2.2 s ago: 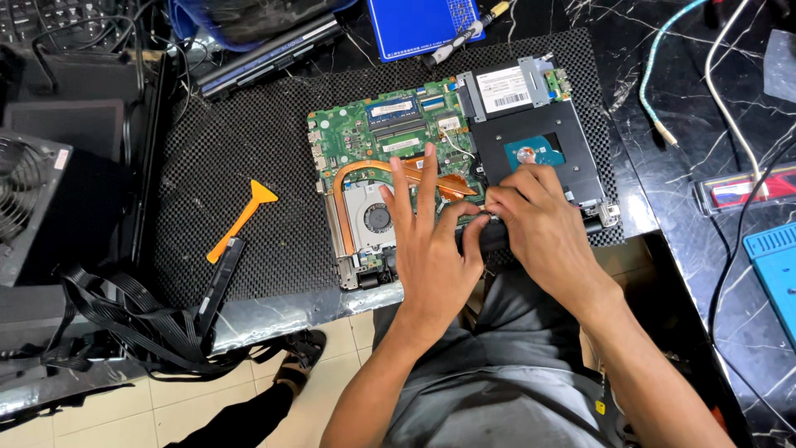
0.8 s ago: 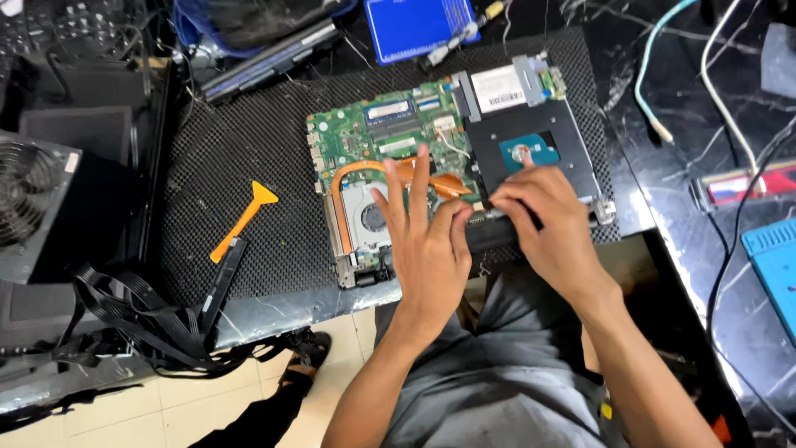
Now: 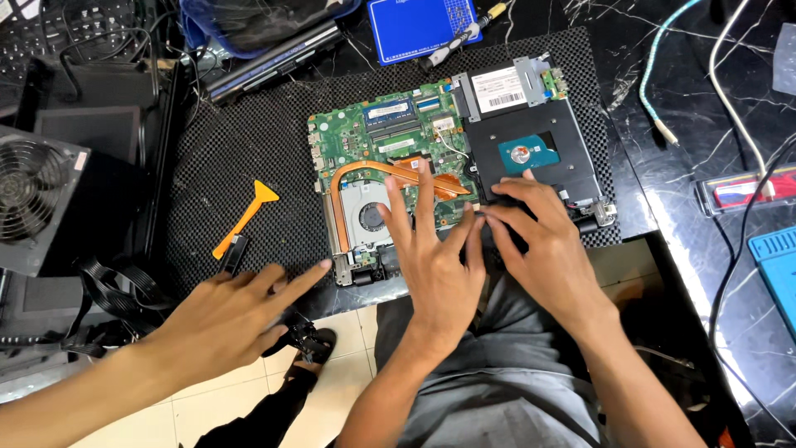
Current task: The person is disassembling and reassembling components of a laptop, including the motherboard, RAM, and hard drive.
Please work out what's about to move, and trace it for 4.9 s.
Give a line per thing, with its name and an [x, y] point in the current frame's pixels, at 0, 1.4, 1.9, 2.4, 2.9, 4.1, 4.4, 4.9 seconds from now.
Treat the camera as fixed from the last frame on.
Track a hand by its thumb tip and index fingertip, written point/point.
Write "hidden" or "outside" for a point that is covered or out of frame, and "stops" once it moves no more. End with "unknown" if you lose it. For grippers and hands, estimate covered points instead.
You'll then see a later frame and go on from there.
black and white antenna cable: [474, 177] [475, 175] [475, 170] [479, 172] hidden hidden [488, 203] [477, 180]
left hand: [474, 220]/[479, 212] [474, 219]/[478, 202] [467, 200]/[477, 206] [467, 214]/[481, 210] [470, 193]/[461, 174] [469, 154]/[451, 172] [475, 152]/[455, 174] [433, 175]/[458, 139]
right hand: [490, 218]/[482, 205] [489, 211]/[476, 198] [507, 188]/[501, 183] [494, 213]/[495, 201] [491, 213]/[493, 195] [501, 215]/[497, 214] [491, 216]/[494, 212] [497, 211]/[502, 198]

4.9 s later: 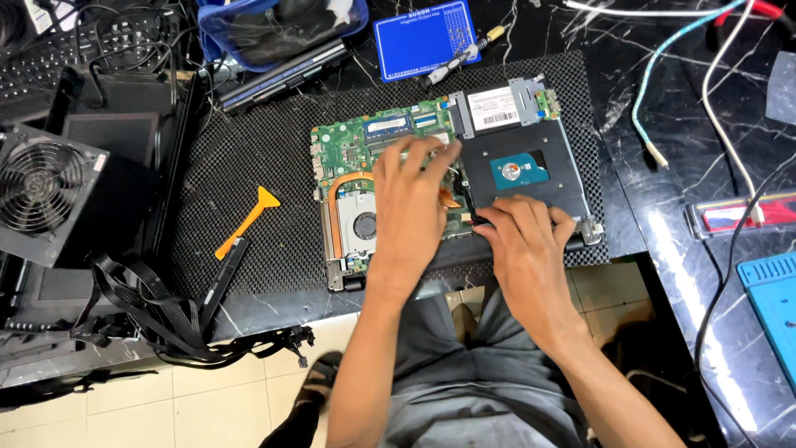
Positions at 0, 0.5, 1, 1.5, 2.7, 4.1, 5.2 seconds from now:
left hand: [426, 186]/[451, 153] [437, 179]/[460, 173] [458, 192]/[458, 168] [462, 187]/[462, 165] [451, 191]/[464, 181] [439, 196]/[457, 189] [434, 193]/[472, 156]
right hand: [485, 223]/[490, 211] [474, 230]/[480, 209] [476, 218]/[482, 207] [473, 227]/[480, 213] [475, 233]/[477, 223] stops

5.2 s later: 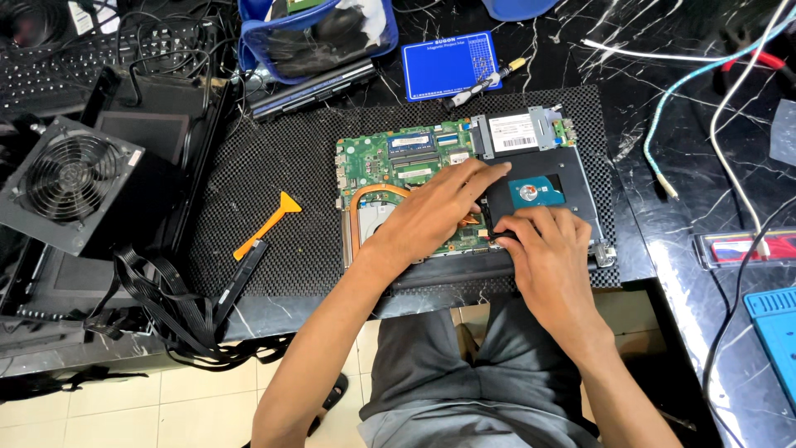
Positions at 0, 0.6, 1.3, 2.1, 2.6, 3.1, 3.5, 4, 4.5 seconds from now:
black and white antenna cable: [485, 215] [484, 216] [485, 213] [486, 216] [485, 213] [479, 191] [475, 186] stops
left hand: [458, 204]/[499, 171] [447, 206]/[502, 174] [450, 206]/[502, 178] [474, 206]/[504, 186] [505, 240]/[504, 225] [516, 232]/[510, 226] [522, 234]/[515, 223] [516, 233]/[527, 219] [507, 234]/[526, 222]
right hand: [498, 239]/[498, 232] [498, 239]/[497, 234] [503, 235]/[499, 230] [503, 235]/[501, 229] [530, 245]/[538, 228] [552, 252]/[563, 221] [559, 253]/[576, 222] [550, 256]/[574, 231] [549, 260]/[586, 241]

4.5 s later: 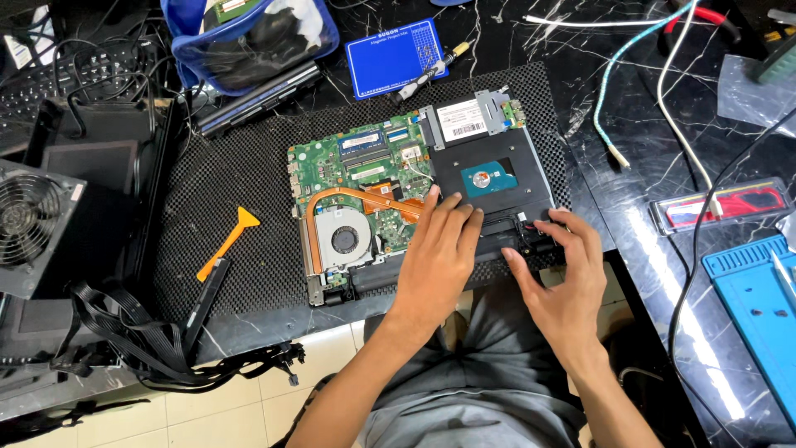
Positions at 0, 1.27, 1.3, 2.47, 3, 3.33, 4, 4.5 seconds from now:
screwdriver with black and grey handle: [432, 72] [432, 72] [432, 72] [432, 72] [432, 72] [431, 75] [444, 62] [589, 16]
black and white antenna cable: [428, 182] [439, 193] [439, 194] [436, 182] stops
left hand: [461, 227]/[476, 212] [463, 234]/[440, 201] [464, 234]/[440, 202] [530, 254]/[534, 226] [439, 200]/[436, 181] [390, 167]/[385, 147] [388, 172]/[385, 153] [455, 208]/[456, 188]
right hand: [505, 248]/[537, 225] [511, 250]/[536, 226] [511, 250]/[536, 226] [540, 262]/[536, 245] [434, 194]/[428, 180] [430, 109]/[419, 104] [438, 66]/[428, 63] [566, 16]/outside

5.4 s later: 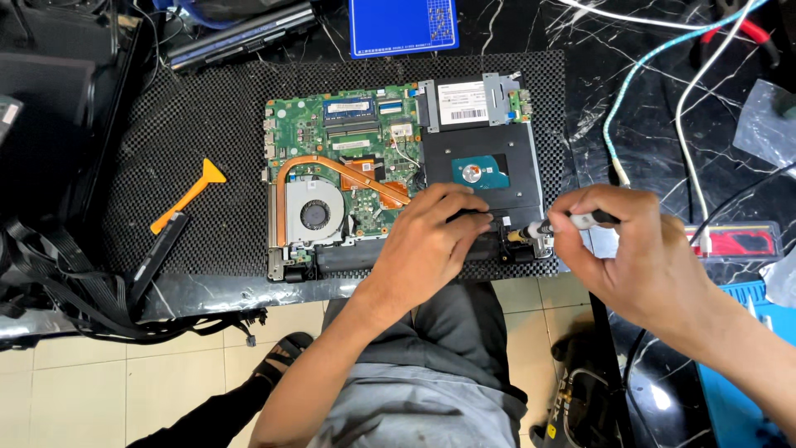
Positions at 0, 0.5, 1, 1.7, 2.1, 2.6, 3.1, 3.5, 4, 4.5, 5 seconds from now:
screwdriver with black and grey handle: [566, 224] [564, 235] [541, 241] [551, 223] [543, 227] [553, 222] [551, 232] [544, 232] [548, 240] [548, 247] [548, 252]
left hand: [485, 223]/[483, 224] [488, 228]/[490, 227] [445, 232]/[456, 215] [451, 233]/[447, 216] [454, 229]/[451, 215] [455, 228]/[455, 213] [450, 227]/[474, 207] [452, 230]/[470, 211] [450, 229]/[474, 214] [439, 235]/[475, 217] [451, 231]/[474, 214]
right hand: [561, 226]/[591, 203] [547, 235]/[580, 215] [530, 230]/[553, 226] [516, 217]/[544, 203] [525, 234]/[520, 219] [534, 231]/[554, 216] [545, 237]/[532, 220] [543, 248]/[531, 215] [551, 257]/[526, 224] [524, 254]/[540, 220] [541, 276]/[544, 236]

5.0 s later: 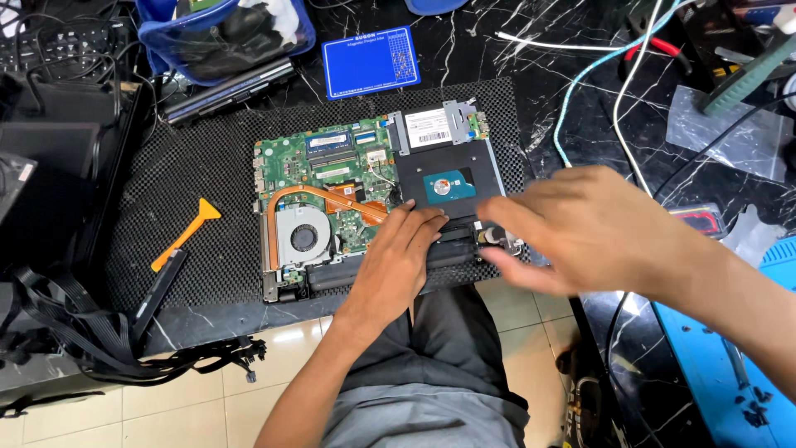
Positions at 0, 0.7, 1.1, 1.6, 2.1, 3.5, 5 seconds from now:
screwdriver with black and grey handle: [500, 233] [504, 233] [523, 225] [561, 167] [566, 168] [580, 200] [538, 168]
black and white antenna cable: [394, 187] [394, 187] [394, 187] [394, 187] [394, 187] [394, 187] [418, 168]
left hand: [427, 236]/[446, 218] [426, 242]/[453, 217] [445, 240]/[469, 218] [469, 236]/[472, 219] [443, 218]/[445, 213] [453, 239]/[460, 215] [456, 222]/[482, 203]
right hand: [502, 259]/[499, 223] [492, 257]/[499, 221] [503, 239]/[502, 203] [553, 167]/[566, 143] [577, 141]/[594, 134] [566, 174]/[583, 134] [491, 228]/[483, 228]

